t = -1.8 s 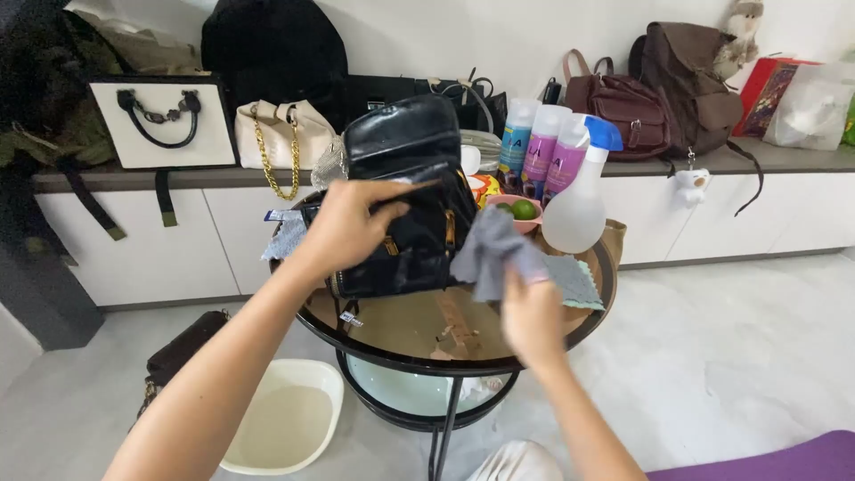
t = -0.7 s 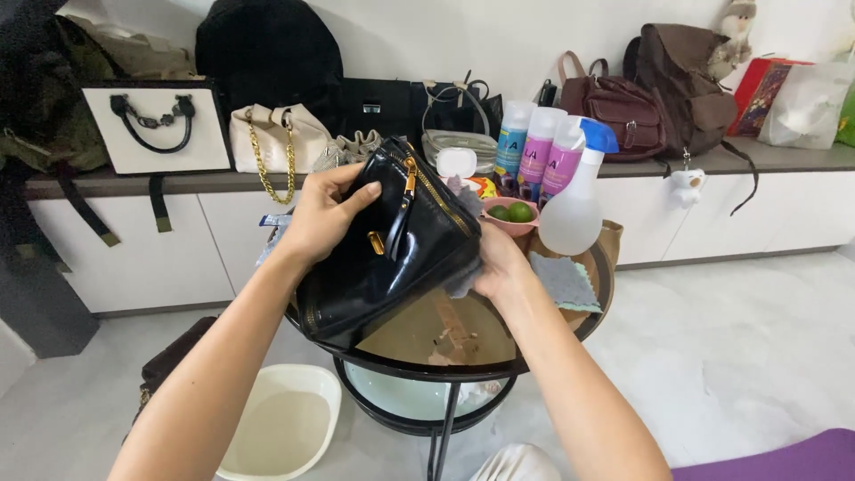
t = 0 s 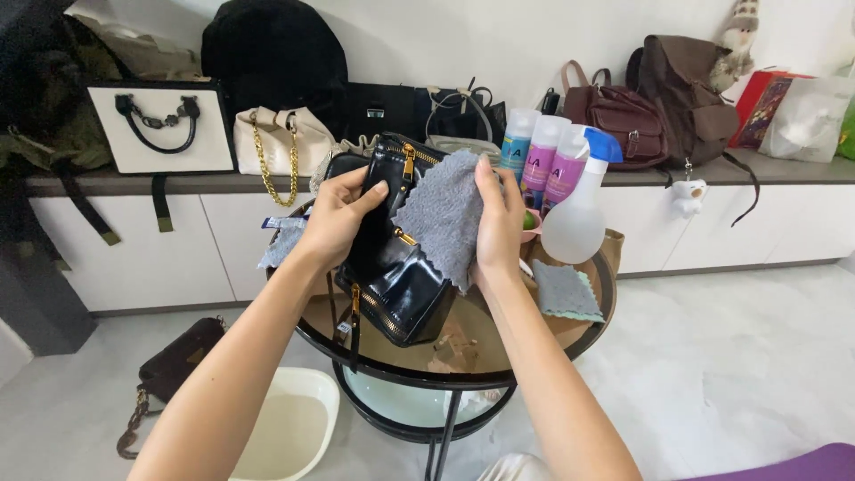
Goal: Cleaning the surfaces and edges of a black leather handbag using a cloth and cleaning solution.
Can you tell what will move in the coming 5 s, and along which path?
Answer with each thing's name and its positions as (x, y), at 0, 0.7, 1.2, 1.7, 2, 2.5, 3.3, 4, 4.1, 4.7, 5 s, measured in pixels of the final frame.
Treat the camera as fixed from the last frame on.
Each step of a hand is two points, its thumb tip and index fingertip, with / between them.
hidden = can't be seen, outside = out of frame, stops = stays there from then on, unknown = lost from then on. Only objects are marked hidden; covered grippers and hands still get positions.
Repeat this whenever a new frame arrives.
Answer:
black leather handbag with gold zippers: (395, 238) (413, 226) (414, 233) (408, 240) (398, 245) (406, 242) (383, 246) (406, 248) (392, 240) (424, 279) (426, 262)
grey and pink cleaning cloth: (444, 216) (443, 284) (464, 278) (433, 364) (479, 263) (419, 318) (522, 222) (512, 319) (552, 338) (524, 267) (543, 246)
left hand: (388, 186)/(391, 164) (382, 185)/(385, 165) (382, 187)/(388, 167) (366, 188)/(375, 171) (362, 195)/(373, 182) (359, 196)/(369, 183) (310, 180)/(330, 208) (426, 211)/(389, 199) (431, 219)/(385, 208) (457, 300)/(457, 262) (406, 304)/(434, 241)
right hand: (477, 163)/(471, 176) (437, 249)/(489, 214) (486, 231)/(488, 264) (417, 313)/(415, 324) (482, 214)/(494, 205) (437, 288)/(396, 278) (542, 186)/(536, 155) (524, 286)/(515, 303) (558, 269)/(553, 292) (474, 268)/(477, 192) (526, 207)/(550, 239)

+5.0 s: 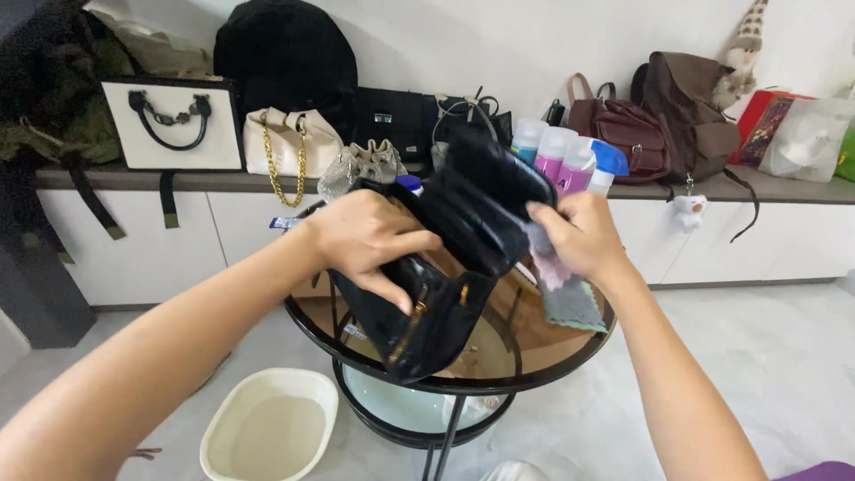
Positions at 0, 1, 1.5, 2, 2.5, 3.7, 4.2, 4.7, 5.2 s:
black leather handbag with gold zippers: (430, 267) (431, 267) (420, 262) (418, 269) (414, 267) (392, 252) (371, 241) (376, 244) (383, 244)
grey and pink cleaning cloth: (545, 254) (519, 228) (540, 305) (448, 330) (499, 289) (475, 296) (369, 298) (410, 253) (364, 271)
left hand: (411, 307)/(439, 246) (380, 292)/(427, 284) (378, 278)/(401, 263) (387, 274)/(374, 271) (380, 279)/(374, 267) (362, 247)/(339, 244) (340, 238)/(326, 236) (367, 234)/(359, 234) (343, 238)/(342, 241)
right hand: (529, 215)/(552, 247) (521, 214)/(529, 185) (504, 294)/(494, 284) (442, 340)/(418, 319) (474, 285)/(473, 271) (467, 261)/(472, 248) (381, 261)/(388, 229) (419, 221)/(432, 204) (370, 231)/(385, 202)

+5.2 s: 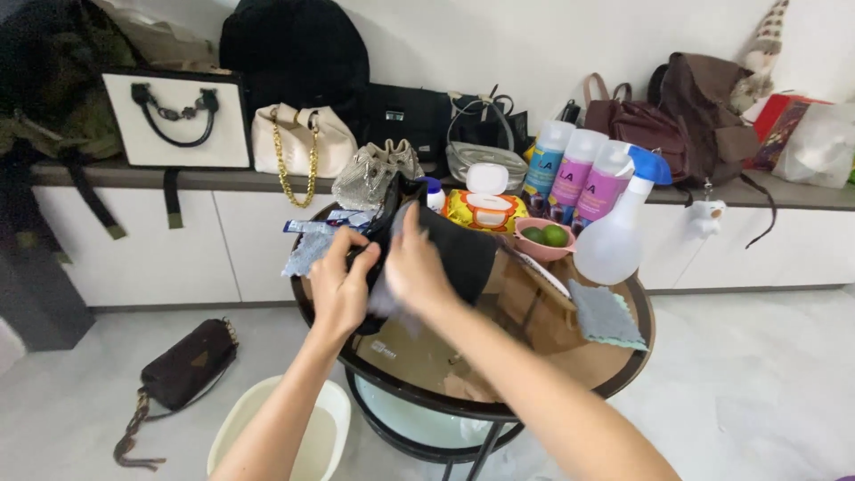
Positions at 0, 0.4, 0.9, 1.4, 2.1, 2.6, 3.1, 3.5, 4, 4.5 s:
black leather handbag with gold zippers: (414, 254) (414, 257) (408, 253) (406, 257) (395, 266) (410, 254) (413, 260) (403, 256) (399, 259) (407, 258)
grey and pink cleaning cloth: (390, 281) (401, 324) (385, 325) (382, 297) (402, 238) (375, 314) (463, 312) (421, 258) (439, 276) (465, 310)
left hand: (373, 247)/(369, 250) (374, 260)/(370, 258) (353, 251)/(375, 258) (341, 252)/(379, 253) (344, 252)/(376, 268) (332, 247)/(366, 263) (362, 249)/(378, 276) (399, 273)/(380, 270) stops
right hand: (398, 239)/(412, 206) (372, 231)/(385, 218) (363, 230)/(391, 224) (352, 206)/(399, 212) (403, 157)/(431, 163) (347, 286)/(376, 243) (483, 302)/(481, 279) (409, 258)/(414, 229) (436, 244)/(438, 231) (454, 297)/(449, 279)

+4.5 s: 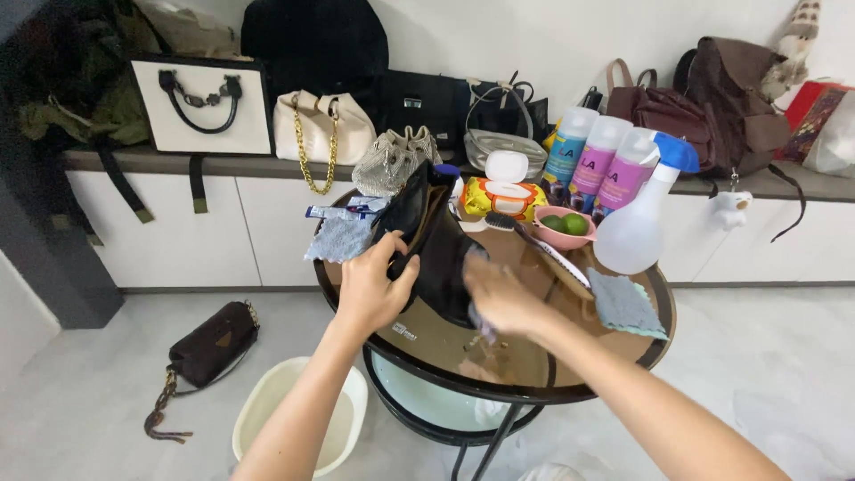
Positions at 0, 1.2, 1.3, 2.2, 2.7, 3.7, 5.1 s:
black leather handbag with gold zippers: (427, 243) (429, 243) (434, 242) (427, 249) (416, 257) (417, 267) (406, 269)
grey and pink cleaning cloth: (481, 297) (458, 298) (447, 304) (534, 273) (454, 191) (448, 227) (324, 192)
left hand: (415, 260)/(404, 258) (418, 260)/(404, 257) (417, 259)/(403, 254) (383, 225)/(386, 190) (388, 221)/(384, 213) (425, 212)/(422, 212) (325, 195)/(333, 183)
right hand: (470, 284)/(465, 266) (422, 316)/(433, 264) (448, 337)/(428, 286) (481, 194)/(476, 162) (456, 166)/(461, 122) (443, 228)/(420, 202) (402, 172)/(404, 182)

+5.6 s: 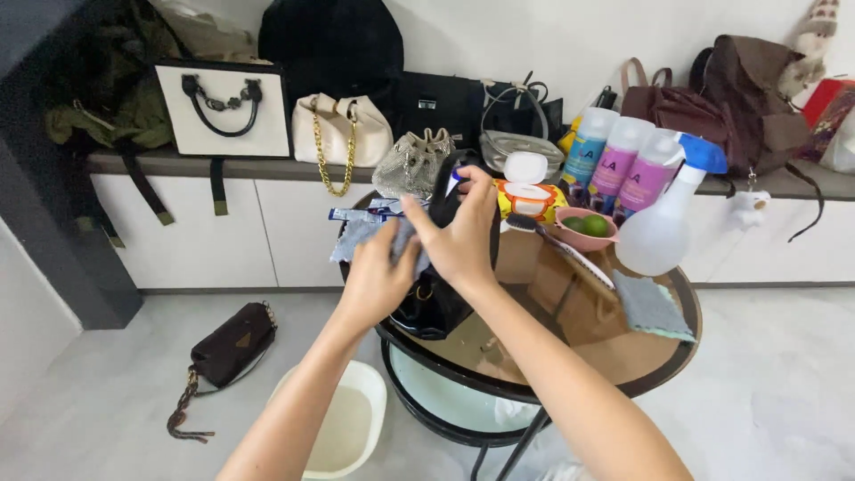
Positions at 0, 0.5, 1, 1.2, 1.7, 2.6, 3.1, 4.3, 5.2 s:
black leather handbag with gold zippers: (438, 267) (442, 271) (490, 271) (487, 271) (472, 256) (475, 273) (477, 280) (480, 266) (480, 266)
grey and pink cleaning cloth: (390, 240) (429, 211) (508, 247) (466, 234) (512, 267) (447, 201) (469, 224) (306, 364) (283, 421)
left hand: (411, 243)/(410, 245) (429, 229)/(430, 194) (508, 249)/(509, 237) (458, 214)/(455, 215) (523, 256)/(511, 252) (449, 170)/(439, 190) (485, 198)/(471, 194) (295, 363)/(296, 318) (271, 410)/(273, 386)
right hand: (401, 205)/(457, 177) (453, 208)/(456, 177) (517, 200)/(501, 189) (509, 230)/(495, 202) (529, 239)/(505, 198) (519, 250)/(499, 207) (519, 252)/(504, 201) (315, 349)/(323, 345) (308, 400)/(315, 370)

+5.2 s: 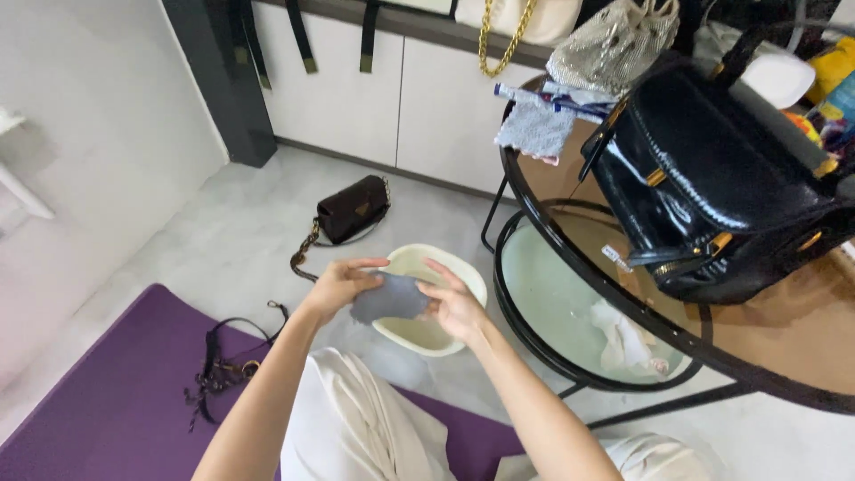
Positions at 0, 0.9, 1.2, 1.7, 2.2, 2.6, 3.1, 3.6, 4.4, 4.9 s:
grey and pink cleaning cloth: (390, 298) (402, 329) (397, 335) (397, 331) (414, 315) (417, 307) (414, 309) (432, 283) (427, 281) (421, 308)
left hand: (382, 284)/(385, 264) (376, 332)/(369, 326) (374, 346)/(361, 337) (390, 328)/(383, 316) (413, 299)/(415, 292) (425, 322)/(420, 296) (422, 312)/(420, 308) (412, 294)/(412, 286) (419, 297)/(421, 273) (409, 322)/(414, 317)
right hand: (417, 286)/(425, 262) (410, 310)/(416, 304) (406, 315)/(411, 301) (411, 335)/(417, 321) (430, 326)/(432, 311) (436, 303)/(447, 299) (434, 301)/(435, 301) (453, 277)/(455, 278) (444, 284)/(440, 274) (435, 331)/(435, 326)

